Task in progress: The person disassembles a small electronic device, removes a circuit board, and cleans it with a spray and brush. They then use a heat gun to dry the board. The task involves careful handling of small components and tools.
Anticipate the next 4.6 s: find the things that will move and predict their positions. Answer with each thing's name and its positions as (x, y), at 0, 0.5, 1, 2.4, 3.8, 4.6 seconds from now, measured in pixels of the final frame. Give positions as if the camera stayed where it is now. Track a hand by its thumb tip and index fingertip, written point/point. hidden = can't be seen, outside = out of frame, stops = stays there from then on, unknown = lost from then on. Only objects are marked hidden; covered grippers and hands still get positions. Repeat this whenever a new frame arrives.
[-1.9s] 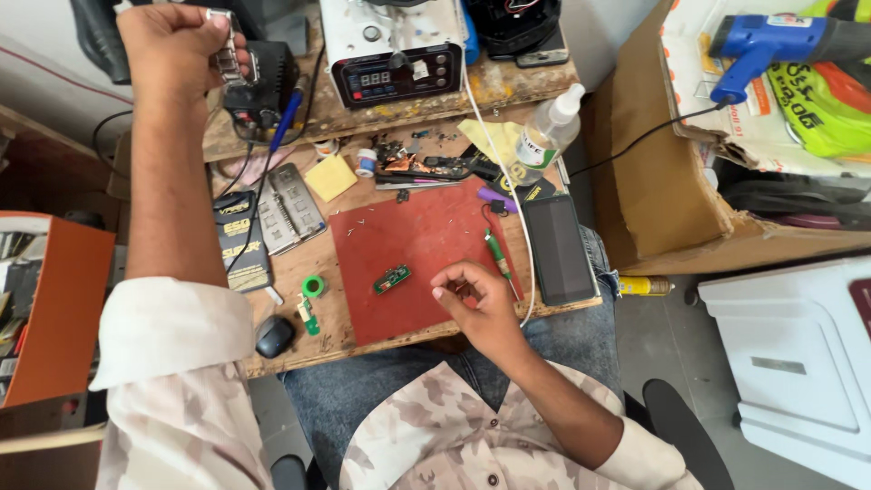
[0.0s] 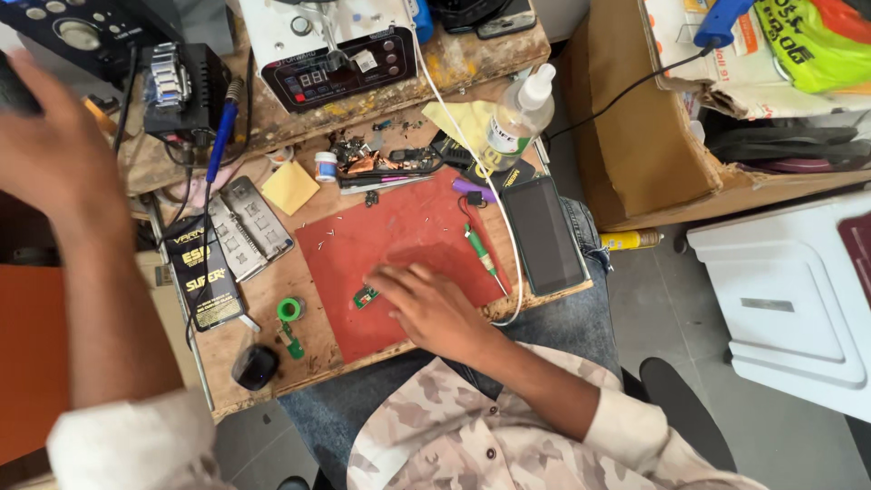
clear spray bottle: (514, 122) (514, 122) (527, 131) (455, 383) (448, 341) (438, 356)
right hand: (399, 310)/(378, 275) (403, 295)/(391, 269) (493, 148)/(570, 91) (461, 372)/(409, 303) (421, 353)/(427, 305) (412, 363)/(417, 325)

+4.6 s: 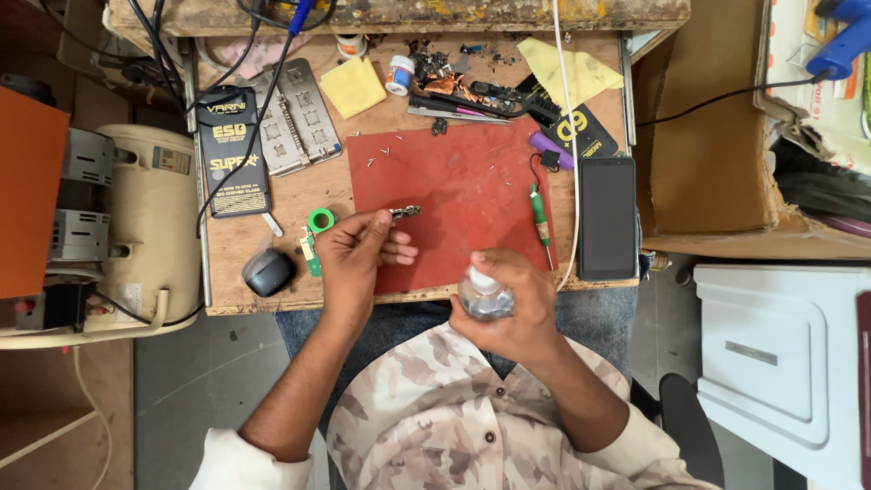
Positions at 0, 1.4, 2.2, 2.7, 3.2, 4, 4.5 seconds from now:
green circuit board: (401, 212) (412, 213) (421, 219) (418, 229) (427, 243) (442, 258) (426, 249)
clear spray bottle: (485, 294) (489, 293) (487, 304) (482, 304) (480, 310) (482, 314) (481, 320)
left hand: (387, 216)/(398, 217) (389, 217)/(411, 235) (414, 245)/(427, 201) (416, 249)/(430, 232) (430, 264)/(437, 254) (441, 282)/(449, 276) (416, 253)/(441, 254)
right hand: (451, 295)/(480, 254) (454, 297)/(487, 248) (449, 308)/(481, 269) (447, 308)/(480, 269) (443, 314)/(479, 271) (440, 317)/(483, 277) (438, 322)/(483, 285)

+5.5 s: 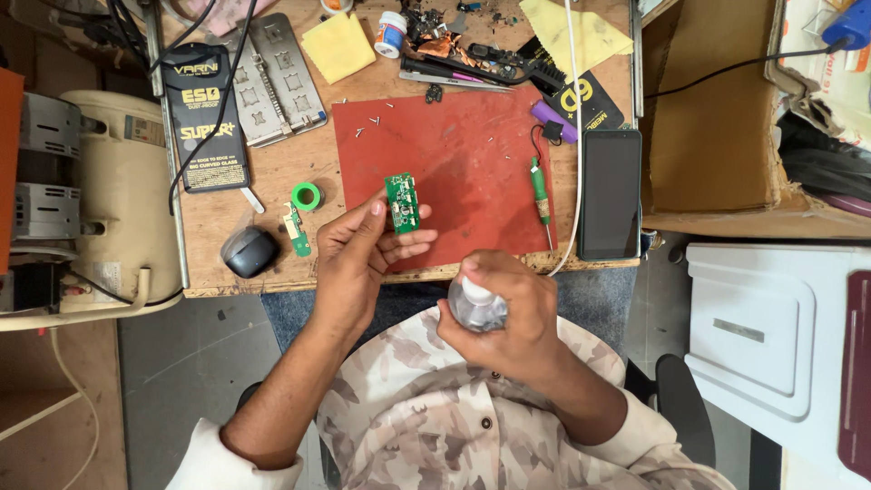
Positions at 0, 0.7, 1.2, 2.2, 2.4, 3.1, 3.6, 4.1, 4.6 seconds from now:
clear spray bottle: (478, 302) (482, 305) (480, 303) (477, 309) (478, 310) (484, 299) (485, 298) (472, 309) (413, 358)
left hand: (374, 206)/(406, 191) (355, 197)/(396, 178) (340, 196)/(396, 179) (376, 209)/(403, 199) (398, 221)/(406, 191) (409, 229)/(401, 198) (356, 202)/(396, 205) (371, 206)/(398, 198) (371, 202)/(382, 182)
right hand: (439, 301)/(471, 264) (442, 306)/(478, 264) (441, 309)/(476, 266) (438, 310)/(462, 274) (440, 306)/(468, 277) (444, 301)/(478, 269) (447, 296)/(488, 264) (433, 314)/(469, 274) (399, 393)/(377, 283)

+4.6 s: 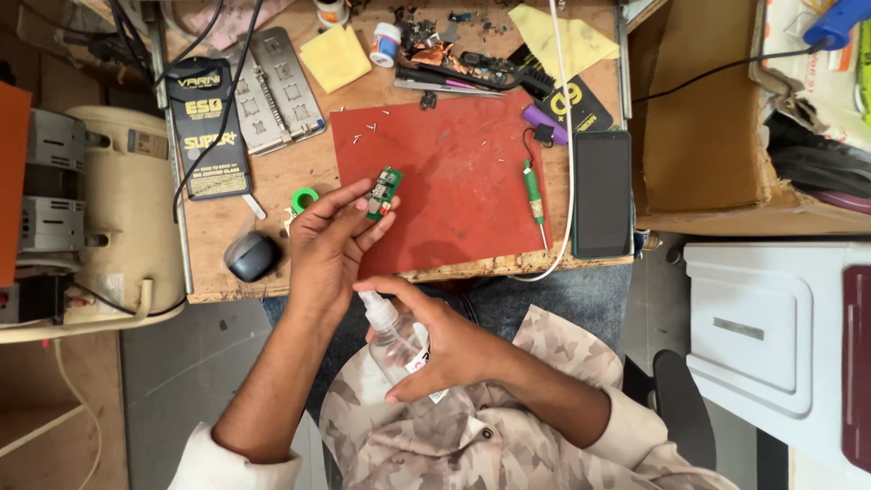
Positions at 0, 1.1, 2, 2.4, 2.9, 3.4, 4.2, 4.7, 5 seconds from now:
green circuit board: (384, 193) (391, 197) (413, 216) (419, 216) (415, 226) (416, 221) (412, 221) stops
clear spray bottle: (406, 354) (467, 291) (474, 298) (482, 291) (683, 6) (647, 38) stops
black cleaning brush: (460, 73) (460, 73) (460, 73) (460, 73) (460, 73) (460, 73) (540, 86) (509, 246) (464, 232)
left hand: (360, 204)/(371, 183) (369, 207)/(383, 191) (387, 227)/(398, 204) (396, 227)/(408, 207) (395, 238)/(405, 216) (408, 255)/(399, 214) (406, 240)/(393, 216) (404, 235)/(396, 207) (405, 236)/(398, 207)
right hand: (393, 388)/(368, 282) (440, 302)/(457, 239) (439, 314)/(463, 245) (444, 304)/(484, 238) (628, 31)/outside (736, 19)/outside (523, 119)/(532, 94) (527, 246)/(505, 235) (471, 266)/(470, 230)

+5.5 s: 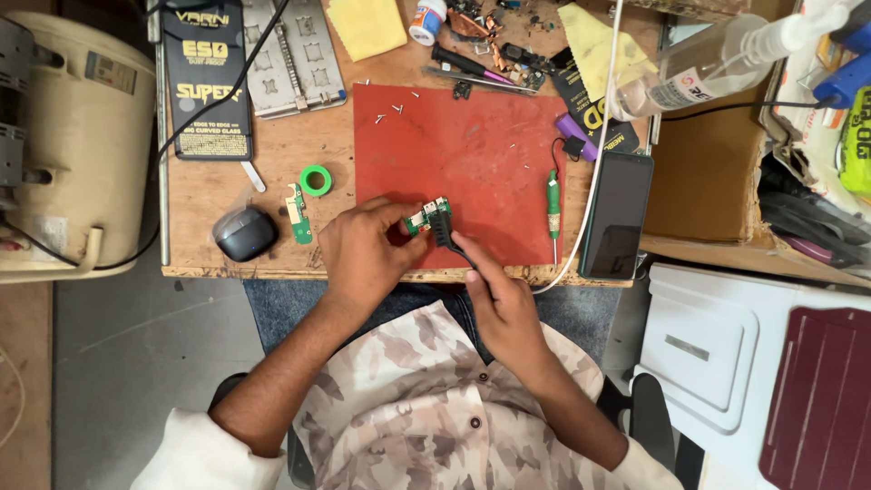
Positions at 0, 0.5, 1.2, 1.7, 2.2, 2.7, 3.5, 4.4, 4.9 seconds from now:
green circuit board: (426, 215) (430, 218) (423, 216) (422, 222) (423, 215) (440, 223) (373, 235) (345, 224) (353, 232)
black cleaning brush: (470, 264) (453, 231) (446, 200) (442, 212) (442, 234) (472, 255) (437, 278) (359, 248) (375, 240)
left hand: (424, 234)/(419, 208) (429, 237)/(419, 225) (424, 234)/(411, 225) (424, 235)/(412, 223) (425, 233)/(414, 219) (441, 253)/(420, 227) (356, 193)/(377, 199) (302, 196)/(377, 238) (328, 195)/(384, 243)
right hand: (472, 272)/(464, 232) (471, 273)/(455, 220) (467, 258)/(453, 204) (462, 263)/(446, 209) (466, 276)/(446, 224) (462, 240)/(465, 192) (422, 305)/(442, 234) (405, 307)/(382, 243) (402, 305)/(386, 243)

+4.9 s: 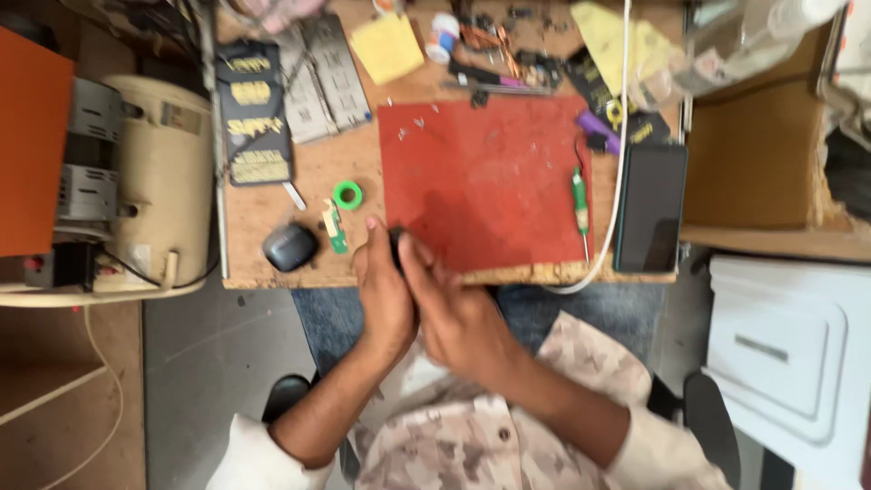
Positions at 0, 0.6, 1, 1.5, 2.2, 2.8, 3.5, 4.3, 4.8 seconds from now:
green circuit board: (378, 243) (386, 250) (388, 228) (384, 237) (392, 238) (388, 229) (378, 230) (370, 242) (386, 237)
black cleaning brush: (399, 249) (395, 265) (399, 236) (395, 263) (412, 255) (394, 243) (387, 237) (383, 272) (392, 260)
left hand: (354, 211)/(407, 251) (355, 209)/(405, 251) (356, 195)/(411, 238) (329, 186)/(400, 229) (335, 189)/(411, 227) (341, 191)/(410, 234) (315, 202)/(404, 237) (308, 205)/(389, 238) (323, 197)/(406, 235)
right hand: (428, 310)/(408, 251) (430, 317)/(403, 260) (439, 292)/(417, 236) (429, 310)/(401, 260) (436, 295)/(406, 248) (424, 283)/(404, 239) (422, 281)/(402, 232) (417, 316)/(390, 270) (429, 298)/(404, 261)

